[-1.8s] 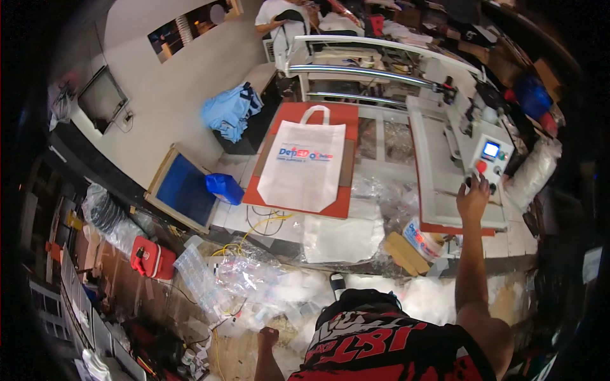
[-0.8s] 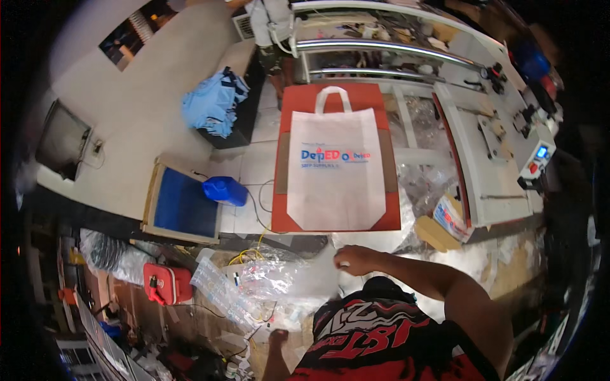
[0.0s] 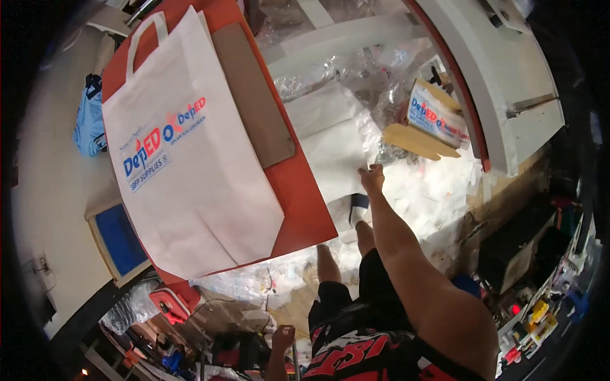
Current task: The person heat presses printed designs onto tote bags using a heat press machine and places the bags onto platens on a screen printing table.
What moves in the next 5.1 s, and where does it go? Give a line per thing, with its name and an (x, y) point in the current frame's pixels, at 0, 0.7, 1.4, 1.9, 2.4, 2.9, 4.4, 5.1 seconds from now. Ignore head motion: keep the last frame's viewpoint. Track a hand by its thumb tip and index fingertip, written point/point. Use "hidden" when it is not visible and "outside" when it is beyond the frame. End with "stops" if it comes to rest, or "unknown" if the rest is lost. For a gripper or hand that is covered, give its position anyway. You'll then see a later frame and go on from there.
white tote bag: (329, 152) (340, 209) hidden (154, 170) (158, 161) (167, 149) (184, 150) (184, 150)
left hand: (294, 324)/(293, 324) (273, 241)/(282, 232) unknown
right hand: (363, 168)/(377, 164) (394, 213)/(384, 190) unknown

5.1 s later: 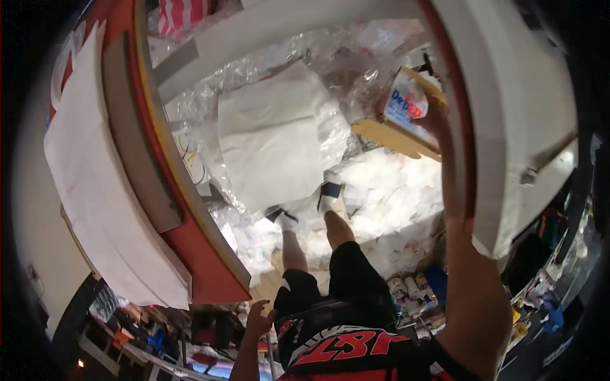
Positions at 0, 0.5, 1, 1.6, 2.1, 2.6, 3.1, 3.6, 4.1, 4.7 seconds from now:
white sliding heat press head: (519, 119) (519, 119) (519, 119) (519, 119) (519, 119) (519, 119) (519, 119) (519, 119) (519, 119) outside
clear transfer film: (408, 105) (399, 148) (370, 238) (61, 261) hidden (62, 183) (77, 189) (77, 193) stops
left hand: (276, 310)/(268, 300) (289, 298)/(284, 287) (298, 332)/(287, 304) (70, 239)/(67, 212) unknown
right hand: (431, 113)/(434, 110) (433, 126)/(435, 120) (405, 236)/(402, 227) (59, 194)/(60, 172) (117, 213)/(96, 173) (123, 217)/(103, 177) (127, 225)/(112, 186) (132, 209)/(124, 169) (129, 209)/(122, 170) unknown

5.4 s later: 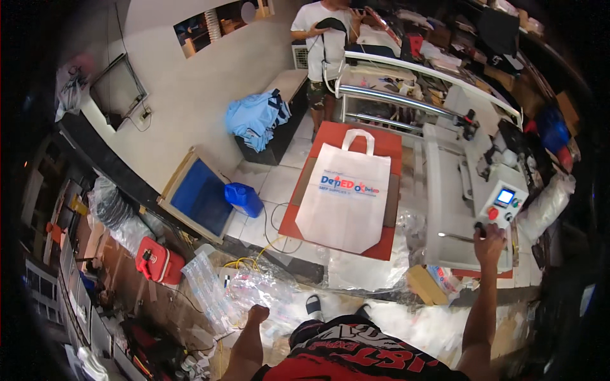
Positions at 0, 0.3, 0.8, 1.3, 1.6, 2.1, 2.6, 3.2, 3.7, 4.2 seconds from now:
white sliding heat press head: (474, 193) (432, 184) (349, 170) (334, 168) stops
clear transfer film: hidden (492, 221) (492, 221) (492, 221) (492, 221) (484, 217) (415, 330) hidden hidden hidden
white tote bag: (362, 271) (362, 271) (362, 271) (362, 271) (362, 271) (362, 271) (362, 271) (366, 278) (392, 265) (452, 298)
left hand: (265, 313)/(262, 315) (284, 326)/(283, 328) (301, 369)/(301, 368) outside (316, 365)/(316, 367) (354, 360)/(348, 359) (359, 374)/(356, 375) outside (345, 350)/(338, 348) (407, 288)/(398, 268)
right hand: (479, 233)/(487, 230) (444, 227)/(451, 221) (364, 204)/(367, 198) (416, 259)/(420, 249) (479, 253)/(482, 247) (494, 217)/(494, 211) (414, 316)/(416, 311) (387, 279)/(396, 279) (409, 268)/(407, 257) (474, 279)/(473, 262)

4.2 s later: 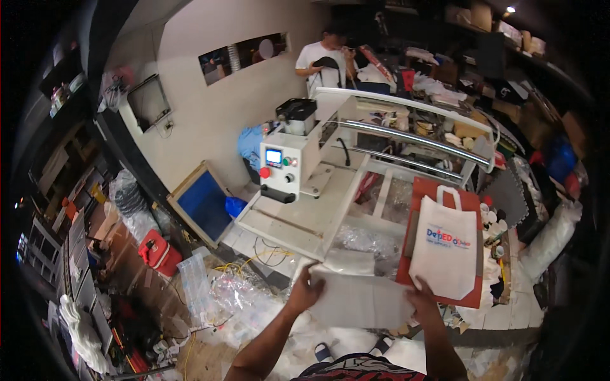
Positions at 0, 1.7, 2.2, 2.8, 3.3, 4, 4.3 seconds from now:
white tote bag: (360, 300) (440, 248) (444, 247) (443, 248) (442, 249) (445, 250) (439, 248)
left hand: (322, 283)/(315, 263) (442, 266)/(441, 246) (445, 269)/(445, 247) (434, 264)/(440, 240) (414, 270)/(425, 235) (429, 275)/(443, 242) (417, 275)/(432, 238)
right hand: (406, 293)/(410, 277) (441, 206)/(444, 208) (445, 201)/(448, 200) (446, 262)/(447, 245) (457, 275)/(462, 245) (451, 275)/(450, 245) (454, 279)/(457, 244)

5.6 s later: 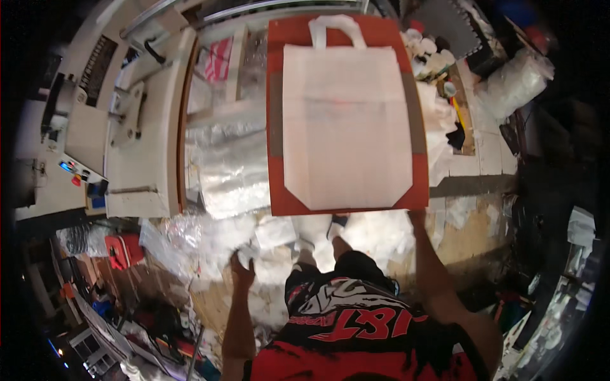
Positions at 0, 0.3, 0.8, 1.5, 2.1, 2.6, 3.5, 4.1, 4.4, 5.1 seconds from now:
white sliding heat press head: (126, 124) (126, 124) (126, 124) (126, 124) (126, 124) (126, 124) (118, 143) (136, 108) (176, 117) (257, 97)
clear transfer film: hidden hidden hidden (338, 259) (340, 116) (338, 115) (338, 115) (338, 115) (338, 115) hidden
left hand: (250, 263)/(236, 253) (291, 311)/(281, 304) (294, 310)/(285, 302) (311, 271)/(304, 248) (302, 119)/(290, 107) (249, 175)/(240, 166) (272, 313)/(270, 312) (277, 315)/(278, 311) (272, 307)/(273, 305) (275, 286)/(274, 284)
right hand: (405, 207)/(408, 203) (373, 217)/(375, 213) (383, 217)/(384, 213) (355, 236)/(346, 233) (379, 132)/(381, 116) (378, 137)/(381, 121) (114, 210)/(101, 199) (126, 174)/(114, 166) (160, 176)/(145, 171) (278, 163)/(258, 153)

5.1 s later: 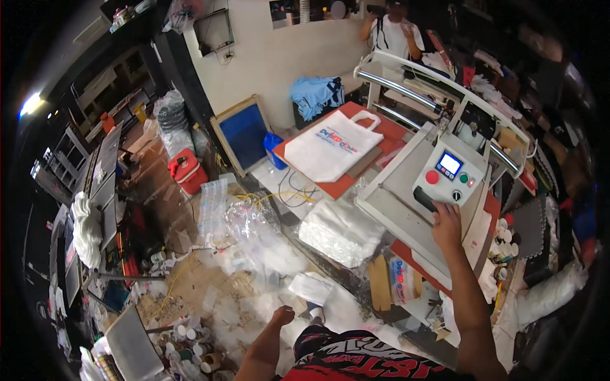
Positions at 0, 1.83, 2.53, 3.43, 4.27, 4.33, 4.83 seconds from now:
white sliding heat press head: (434, 190) (510, 218) (473, 221) (485, 236) stops
clear transfer film: (335, 140) (335, 140) (335, 140) (344, 149) (275, 178) (253, 201) hidden
folded white fabric sheet: (312, 289) (300, 291) (236, 283) hidden (200, 248) (201, 246) (242, 183)
left hand: (298, 311)/(297, 311) (292, 297)/(292, 299) (234, 292)/(232, 288) (219, 265)/(215, 264) (197, 254)/(193, 249) (193, 249)/(190, 244) (213, 186)/(219, 178)
right hand: (442, 218)/(441, 205) (529, 257)/(540, 255) (470, 243)/(481, 236) (367, 160)/(372, 159) (283, 201)/(285, 201) (280, 213)/(282, 213) (267, 171)/(273, 168)

